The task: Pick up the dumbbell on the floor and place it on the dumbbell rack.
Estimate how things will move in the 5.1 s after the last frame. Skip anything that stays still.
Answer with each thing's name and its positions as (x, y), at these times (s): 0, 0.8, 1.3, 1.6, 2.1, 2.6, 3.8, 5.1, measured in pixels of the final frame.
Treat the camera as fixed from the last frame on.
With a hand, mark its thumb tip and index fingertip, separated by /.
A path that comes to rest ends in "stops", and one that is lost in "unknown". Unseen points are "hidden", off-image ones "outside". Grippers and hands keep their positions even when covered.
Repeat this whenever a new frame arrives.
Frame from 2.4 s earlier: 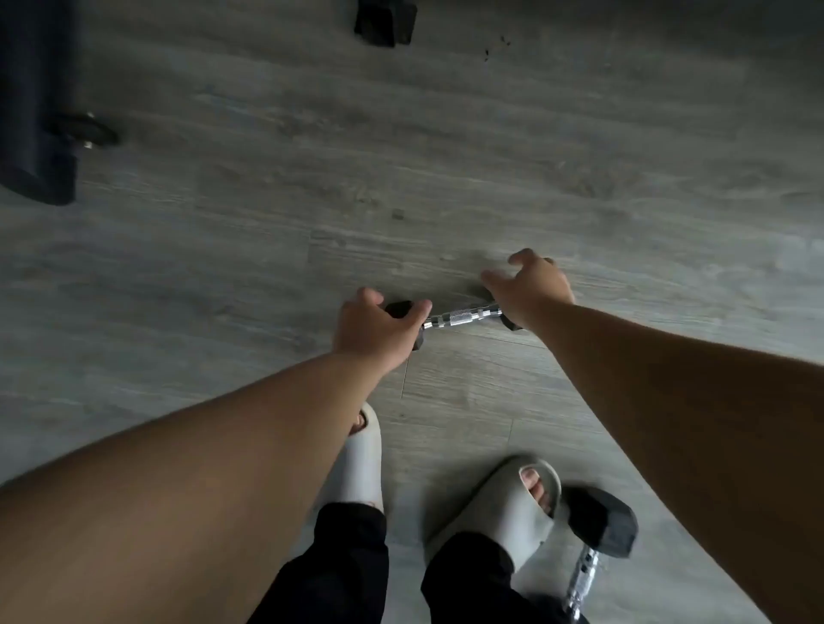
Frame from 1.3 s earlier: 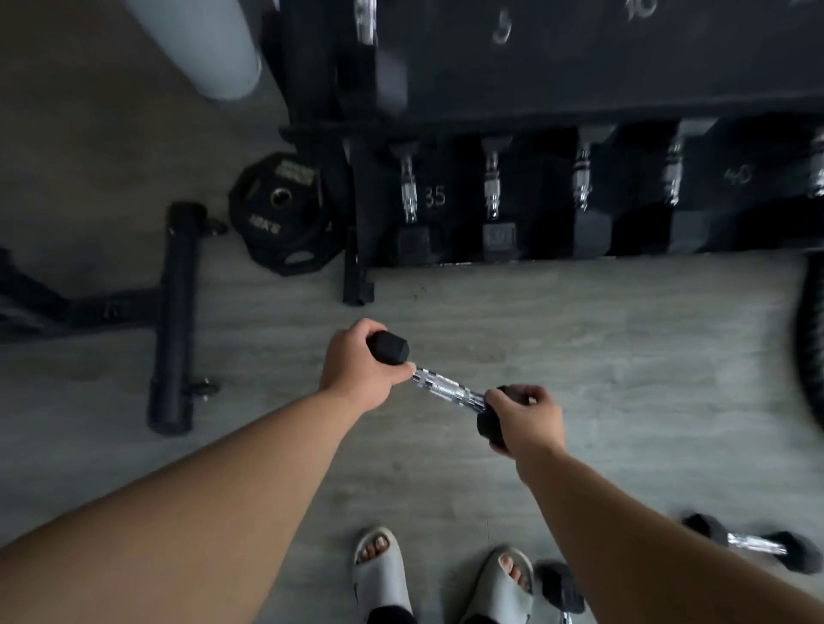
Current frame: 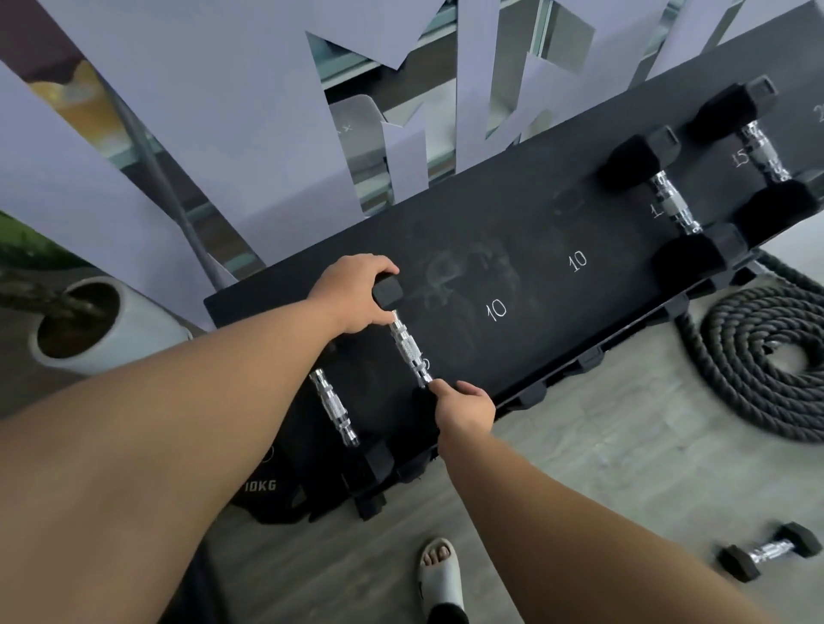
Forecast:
small black hex dumbbell: (409, 349) (420, 364) stops
medium black hex dumbbell: (333, 407) (333, 407) (333, 407) (334, 406) (337, 403) (329, 404) (571, 249) (597, 260)
left hand: (394, 318)/(393, 271) (362, 296)/(347, 274) (332, 361)/(313, 325) (322, 391)/(301, 325) (315, 383)/(307, 319) (303, 383)/(299, 321) (558, 221)/(547, 174) (617, 165)/(587, 147)
right hand: (433, 380)/(453, 382) (447, 388)/(449, 377) (382, 416)/(390, 409) (358, 433)/(398, 439) (346, 440)/(394, 462) (341, 436)/(391, 462) (585, 275)/(614, 308) (742, 199)/(738, 196)

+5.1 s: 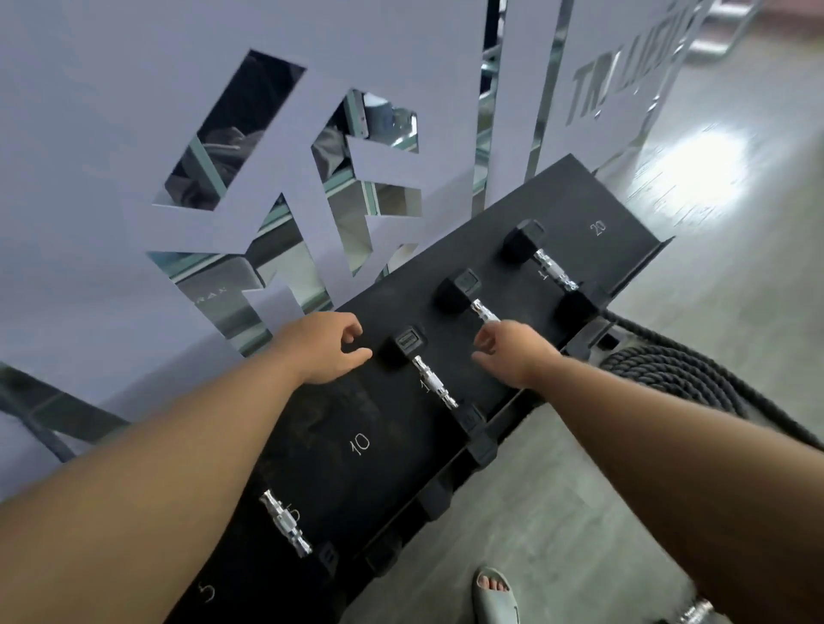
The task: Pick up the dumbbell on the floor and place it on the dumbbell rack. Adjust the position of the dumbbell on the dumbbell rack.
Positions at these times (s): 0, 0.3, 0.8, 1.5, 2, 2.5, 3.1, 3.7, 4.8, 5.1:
medium black hex dumbbell: (697, 611) (697, 611) (697, 611) (697, 611) (697, 611) (697, 611) outside outside (508, 570) (434, 517)
left hand: (371, 351)/(358, 333) (364, 417)/(348, 375) outside/(689, 618) outside outside outside outside outside (498, 526)/(471, 425) (422, 481)/(393, 397)
right hand: (477, 354)/(480, 348) (551, 411)/(568, 408) outside outside outside outside outside outside outside (465, 557)/(483, 567)

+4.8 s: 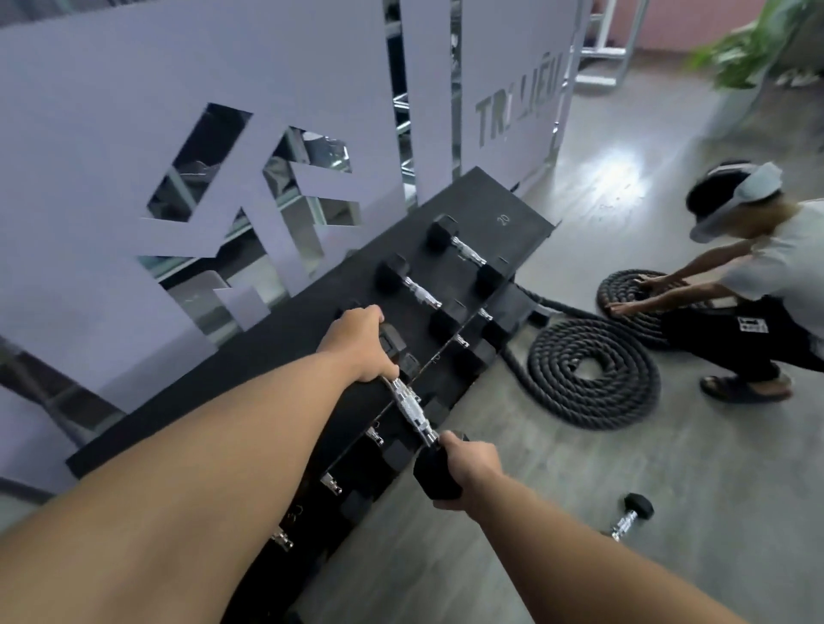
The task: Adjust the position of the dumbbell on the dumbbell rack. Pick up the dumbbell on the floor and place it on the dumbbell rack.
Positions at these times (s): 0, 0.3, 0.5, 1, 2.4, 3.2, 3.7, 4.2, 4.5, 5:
medium black hex dumbbell: (411, 409) (366, 393) (361, 373) (345, 364) (327, 378) (331, 385) stops
left hand: (394, 370)/(377, 319) (348, 358)/(328, 315) (344, 341)/(320, 300) (326, 334)/(305, 300) (307, 338)/(292, 328) (263, 313)/(256, 316) (272, 314)/(262, 317) (332, 312)/(316, 302) (414, 388)/(404, 368) (680, 460)/(668, 423)
right hand: (428, 439)/(442, 458) (388, 418)/(407, 434) (382, 398)/(401, 415) (365, 385)/(389, 400) (360, 385)/(381, 386) (363, 317)/(365, 317) (398, 282)/(395, 283) (440, 280)/(445, 277) (509, 368)/(516, 366) (710, 506)/(711, 509)

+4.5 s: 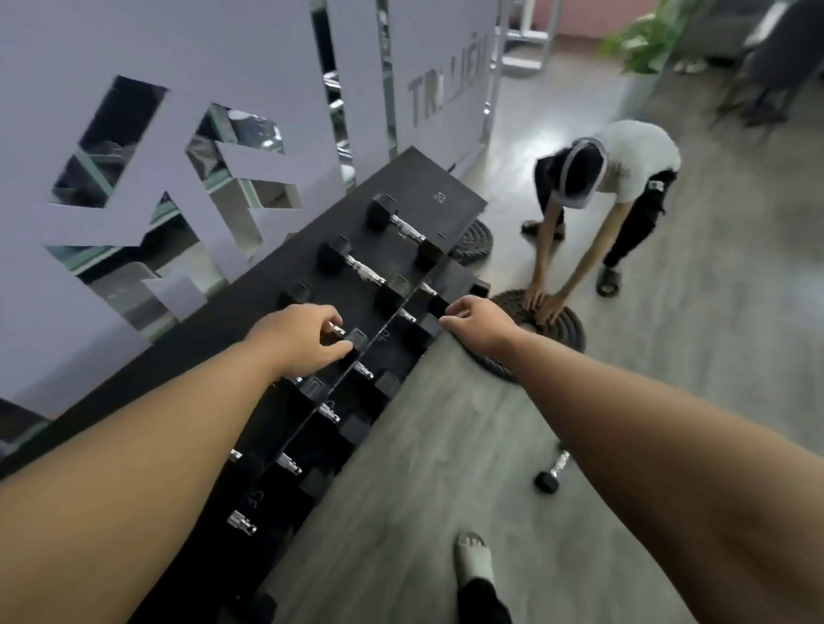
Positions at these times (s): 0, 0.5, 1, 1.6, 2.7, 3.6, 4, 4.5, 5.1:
small black hex dumbbell: (560, 462) (560, 462) (560, 462) (560, 462) (574, 436) (606, 249) (417, 323) (155, 495) (135, 515)
left hand: (353, 344)/(344, 329) (577, 377)/(569, 350) (669, 354)/(657, 330) (621, 414)/(621, 406) (568, 418)/(578, 411) (582, 246)/(564, 225) (391, 328)/(346, 301) (92, 513)/(46, 482) (94, 506)/(95, 463)
right hand: (439, 320)/(446, 318) (605, 413)/(607, 417) (696, 436)/(698, 446) (610, 453)/(607, 463) (573, 448)/(577, 464) (635, 254)/(649, 259) (448, 320)/(464, 315) (187, 497)/(228, 474) (153, 541)/(194, 535)

